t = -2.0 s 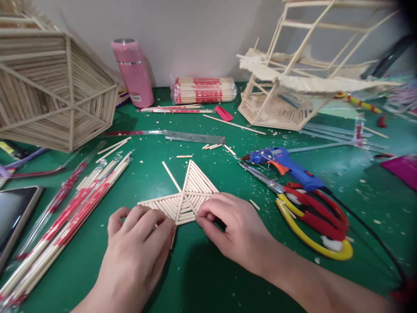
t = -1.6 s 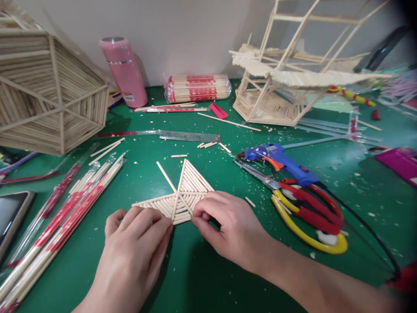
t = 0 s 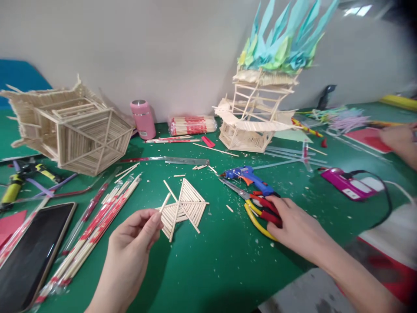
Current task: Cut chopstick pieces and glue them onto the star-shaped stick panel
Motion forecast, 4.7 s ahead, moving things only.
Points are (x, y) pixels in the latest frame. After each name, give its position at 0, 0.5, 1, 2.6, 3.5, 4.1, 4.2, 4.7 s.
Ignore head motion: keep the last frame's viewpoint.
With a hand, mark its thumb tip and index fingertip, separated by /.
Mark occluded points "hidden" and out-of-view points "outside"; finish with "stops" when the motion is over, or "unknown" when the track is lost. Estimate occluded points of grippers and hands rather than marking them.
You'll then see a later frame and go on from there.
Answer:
red and yellow handled scissors: (255, 203) (269, 211) (227, 234) (217, 257) (212, 250) (211, 254) (210, 253) (210, 247)
wooden chopstick length: (164, 205) (172, 198) (171, 204) (183, 228) (180, 225) (175, 223) stops
left hand: (162, 213)/(160, 216) (172, 205)/(171, 211) (168, 206)/(170, 216) (177, 233)/(183, 232) (175, 229)/(179, 227) (173, 227)/(175, 229) stops
right hand: (271, 219)/(265, 200) (266, 226)/(259, 213) (235, 262)/(228, 226) (221, 279)/(216, 253) (210, 269)/(215, 243) (217, 276)/(213, 257) (217, 275)/(212, 256) (212, 267)/(212, 252)

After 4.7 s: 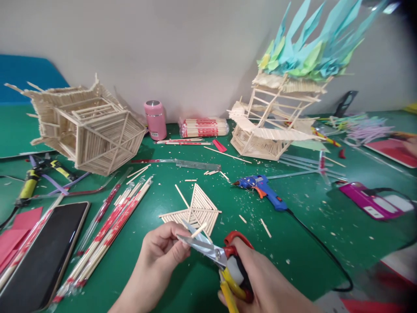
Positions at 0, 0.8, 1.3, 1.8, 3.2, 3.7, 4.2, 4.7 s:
red and yellow handled scissors: (226, 262) (226, 261) (228, 264) (231, 264) (230, 264) (230, 261) (231, 263) (234, 265)
wooden chopstick length: (192, 237) (195, 238) (194, 237) (197, 243) (198, 242) (196, 233) (198, 238) (202, 248)
left hand: (191, 240)/(191, 244) (192, 242)/(192, 243) (193, 240)/(193, 244) (195, 245)/(192, 253) (196, 245)/(194, 253) (194, 238)/(197, 244) (196, 243)/(199, 251) (201, 251)/(197, 259)
right hand: (228, 284)/(228, 268) (231, 283)/(230, 263) (235, 283)/(235, 269) (238, 284)/(236, 268) (234, 285)/(233, 267) (229, 285)/(229, 260) (236, 293)/(229, 261) (238, 285)/(234, 261)

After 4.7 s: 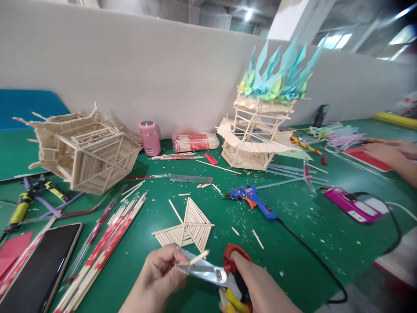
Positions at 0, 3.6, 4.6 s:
red and yellow handled scissors: (228, 281) (265, 247) (265, 247)
wooden chopstick length: (192, 263) (164, 281) (131, 262)
short chopstick piece: hidden (237, 276) (198, 260)
left hand: (189, 266)/(188, 275) (158, 285)/(160, 273) (202, 263)/(204, 263)
right hand: (232, 302)/(227, 276) (239, 271)/(226, 275) (219, 272)/(209, 257)

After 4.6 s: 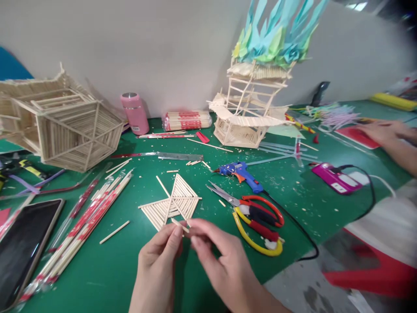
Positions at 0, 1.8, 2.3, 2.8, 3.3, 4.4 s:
red and yellow handled scissors: (249, 216) (231, 244) (231, 251) (240, 243) (245, 236) (230, 248)
short chopstick piece: (180, 225) (182, 226) (190, 231) (204, 240) (192, 236) (184, 231)
left hand: (184, 227)/(187, 228) (190, 226)/(192, 227) (191, 230)/(200, 232) (206, 238)/(213, 241) (194, 229)/(194, 234) (189, 229)/(191, 235)
right hand: (201, 235)/(192, 223) (240, 265)/(228, 237) (247, 276)/(227, 251) (243, 254)/(232, 236) (236, 247)/(233, 236) (229, 266)/(225, 245)

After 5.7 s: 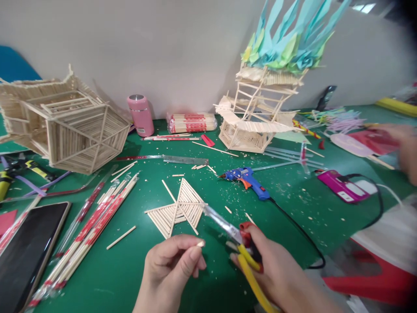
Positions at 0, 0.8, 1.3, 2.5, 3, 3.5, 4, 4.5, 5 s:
red and yellow handled scissors: (244, 247) (264, 215) (267, 219) stops
short chopstick piece: (200, 245) (189, 265) (187, 246) (179, 224) (177, 225) (184, 223) stops
left hand: (201, 246)/(204, 248) (187, 270)/(197, 266) (186, 253)/(196, 268) (170, 234)/(175, 231) (170, 234)/(175, 230) (167, 238)/(178, 225) (167, 238)/(178, 226) (170, 234)/(176, 225) (170, 235)/(174, 227)
right hand: (238, 254)/(240, 246) (263, 220)/(263, 204) (189, 261)/(180, 256) (186, 222)/(182, 228) (185, 224)/(184, 230) (191, 219)/(190, 225) (189, 219)/(189, 226) (197, 220)/(192, 220) (196, 221)/(192, 222)

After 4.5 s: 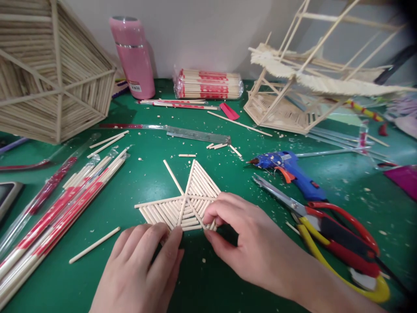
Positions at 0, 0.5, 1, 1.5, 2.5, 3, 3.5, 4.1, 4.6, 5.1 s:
left hand: (171, 246)/(181, 231) (172, 247)/(178, 235) (173, 247)/(178, 234) (174, 248)/(179, 237) (178, 251)/(187, 226) (178, 251)/(187, 226) (165, 248)/(184, 230) (183, 235)/(190, 214) (174, 241)/(187, 227) (174, 243)/(187, 235)
right hand: (215, 227)/(209, 229) (213, 227)/(207, 229) (213, 227)/(209, 231) (213, 227)/(209, 230) (211, 228)/(207, 227) (211, 227)/(206, 228) (220, 216)/(212, 213) (212, 224)/(203, 223) (212, 229)/(201, 220) (208, 229)/(202, 224)

